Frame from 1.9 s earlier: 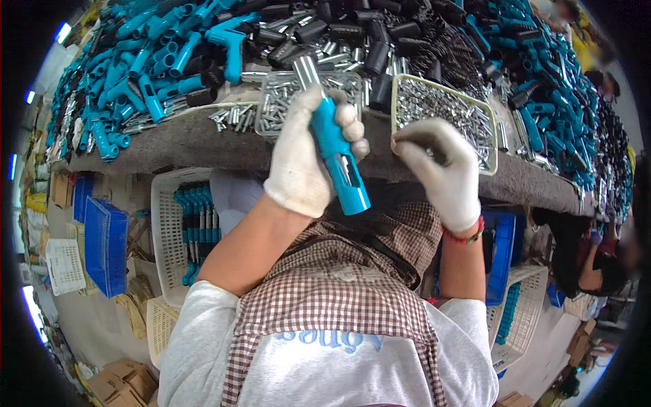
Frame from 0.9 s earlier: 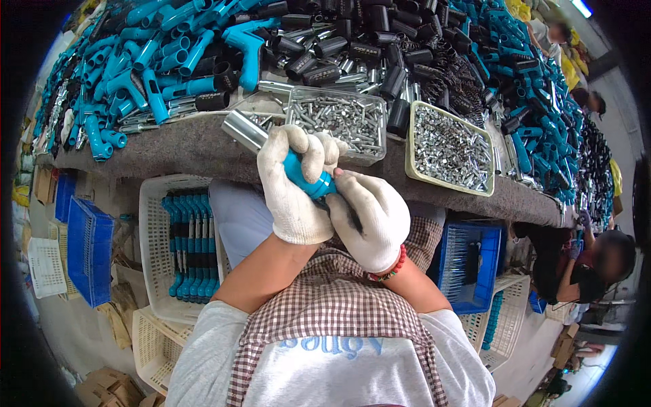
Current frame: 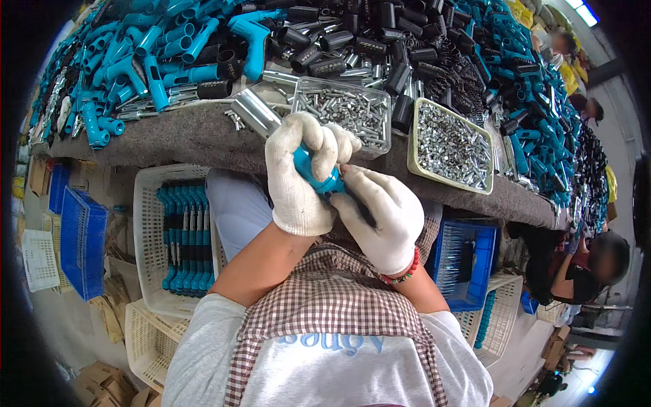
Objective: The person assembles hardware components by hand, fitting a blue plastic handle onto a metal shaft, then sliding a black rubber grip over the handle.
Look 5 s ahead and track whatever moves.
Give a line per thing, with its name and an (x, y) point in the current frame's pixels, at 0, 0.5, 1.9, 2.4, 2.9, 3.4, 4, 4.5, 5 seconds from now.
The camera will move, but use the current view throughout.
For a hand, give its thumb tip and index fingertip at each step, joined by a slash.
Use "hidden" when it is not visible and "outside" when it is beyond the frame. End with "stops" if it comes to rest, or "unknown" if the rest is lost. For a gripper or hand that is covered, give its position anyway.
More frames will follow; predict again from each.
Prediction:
blue tube with metal shaft: (303, 161) (314, 167) (302, 169) (301, 165) (299, 157) (282, 146) (317, 148) (300, 144) (244, 135)
black rubber grip: (403, 113) (403, 113) (403, 113) (413, 90) (421, 134) (362, 198) (350, 198) (337, 183) (290, 145)
dark coil spring: hidden hidden hidden hidden hidden hidden hidden (477, 157) (333, 159)
left hand: (288, 112)/(304, 152) (304, 113)/(312, 157) (272, 106)/(284, 154) (274, 107)/(291, 146) (273, 100)/(286, 140) (248, 92)/(263, 127) (298, 104)/(324, 119) (270, 100)/(305, 112) (201, 123)/(227, 110)
right hand: (336, 202)/(344, 174) (345, 206)/(357, 178) (402, 133)/(403, 124) (420, 108)/(431, 92) (436, 158)/(444, 122) (374, 226)/(387, 194) (392, 198)/(413, 165) (466, 154)/(474, 144) (345, 179)/(345, 158)

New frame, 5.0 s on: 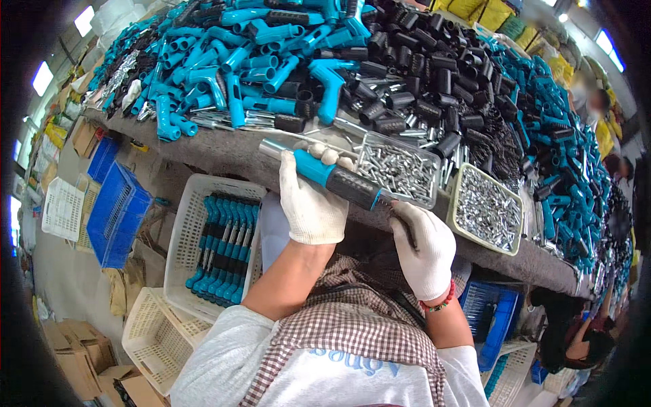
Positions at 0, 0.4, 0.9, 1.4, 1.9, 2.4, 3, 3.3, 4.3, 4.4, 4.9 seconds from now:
blue tube with metal shaft: (316, 170) (260, 169) (258, 170) (255, 170) (294, 175) (323, 178) (316, 255) (337, 179) (341, 271) (333, 257) (345, 264)
black rubber grip: (353, 187) (291, 174) (287, 175) (281, 174) (324, 190) (351, 208) (365, 218) (377, 226) (363, 271) (349, 255) (371, 294)
blue pistol-shaped handle: (330, 77) (330, 77) (326, 75) (366, 93) (404, 231) (399, 249) (403, 305) (411, 266) (419, 275) (421, 245) (423, 307)
dark coil spring: (387, 206) (317, 176) (318, 180) (316, 180) (359, 206) hidden hidden hidden hidden hidden hidden
left hand: (281, 151)/(306, 145) (231, 162)/(248, 153) (228, 164)/(243, 156) (226, 162)/(242, 157) (265, 156)/(285, 154) (308, 141)/(317, 162) (310, 303)/(329, 296) (330, 138)/(332, 173) (349, 295)/(360, 260) (356, 282)/(362, 246) (364, 294)/(376, 273)
right hand: (393, 224)/(397, 206) (324, 190)/(328, 174) (323, 107)/(340, 77) (371, 107)/(375, 93) (388, 243)/(404, 217) (381, 252)/(396, 223) (385, 283)/(335, 258) (380, 267)/(391, 226) (417, 292)/(418, 242) (436, 300)/(440, 235) (463, 268)/(450, 232)

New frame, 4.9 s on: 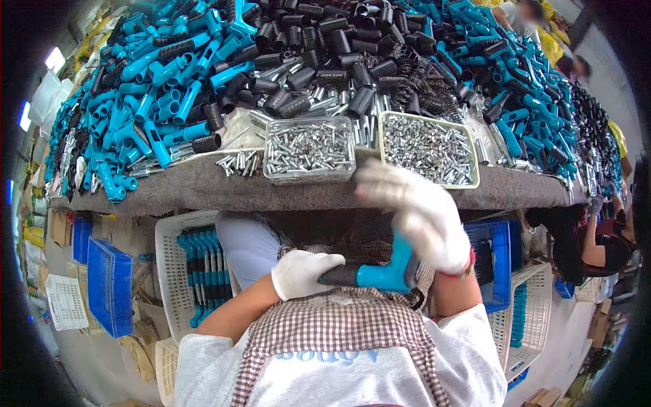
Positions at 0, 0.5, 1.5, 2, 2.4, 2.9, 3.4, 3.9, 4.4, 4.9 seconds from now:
blue tube with metal shaft: (301, 255) (315, 258) (291, 211) (294, 210) (323, 251) (329, 255) (332, 247) (321, 260) stops
black rubber grip: (340, 276) (335, 253) (338, 227) (316, 250) hidden hidden hidden hidden hidden hidden
blue pistol-shaped handle: (395, 273) (376, 245) (399, 242) (331, 266) (276, 260) (272, 260) (264, 257) (236, 263) (230, 263) (220, 255)
silver metal nozzle: hidden hidden hidden hidden hidden (480, 117) (389, 217) (373, 238) (364, 245) (364, 251)
left hand: (333, 277)/(336, 253) (329, 268)/(328, 246) (289, 208)/(249, 187) (305, 220)/(314, 187) (341, 263)/(339, 241) (347, 267)/(340, 240) (351, 258)/(350, 225) (333, 267)/(335, 238) (331, 270)/(324, 247) (320, 270)/(319, 248)
right hand: (397, 223)/(370, 190) (396, 232)/(364, 192) (381, 261)/(368, 222) (452, 184)/(450, 163) (460, 121)/(464, 112) (473, 121)/(474, 110) (392, 228)/(385, 204) (367, 250)/(376, 232) (358, 258)/(360, 236) (362, 263)/(363, 251)

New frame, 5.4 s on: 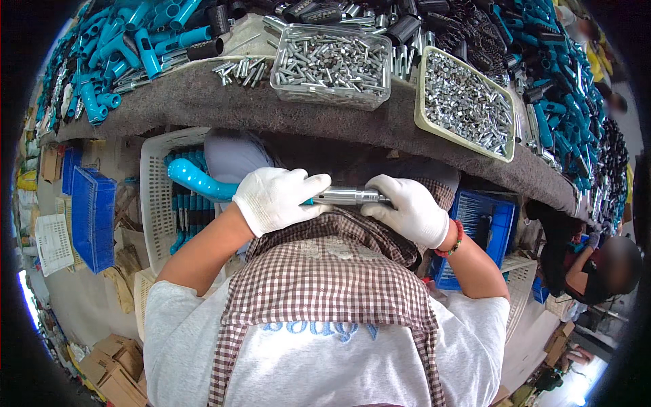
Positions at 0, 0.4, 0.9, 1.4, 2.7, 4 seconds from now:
blue tube with metal shaft: (313, 198) (321, 199) (318, 202) (307, 209) (334, 201) (326, 192)
black rubber grip: hidden hidden hidden hidden (253, 175) (313, 220)
blue pistol-shaped handle: (203, 183) (202, 181) (203, 178) (207, 185) (204, 158) hidden
silver metal nozzle: (372, 196) (368, 200) (370, 206) (352, 210) (375, 212) (508, 73)
left hand: (321, 211)/(320, 183) (321, 213)/(325, 185) (313, 213)/(324, 187) (319, 223)/(302, 206) (323, 207)/(326, 189) (334, 188)/(337, 183)
right hand: (364, 212)/(371, 192) (367, 213)/(379, 213) (357, 218)/(375, 203) (352, 218)/(368, 200) (361, 226)/(375, 206) (501, 80)/(503, 83)

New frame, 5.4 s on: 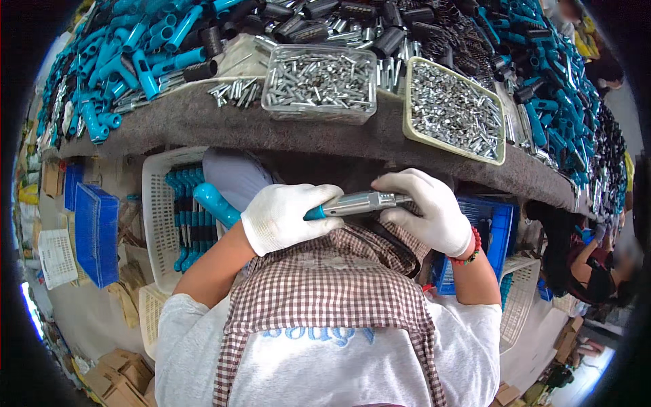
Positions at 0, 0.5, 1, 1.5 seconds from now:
silver metal nozzle: (389, 200) (381, 208) (377, 215) (374, 215)
left hand: (338, 225)/(336, 192) (327, 233)/(327, 200) (331, 234)/(327, 208) (329, 236)/(327, 210)
right hand: (388, 215)/(384, 184) (374, 227)/(377, 196) (375, 228)/(372, 198) (374, 234)/(373, 209)

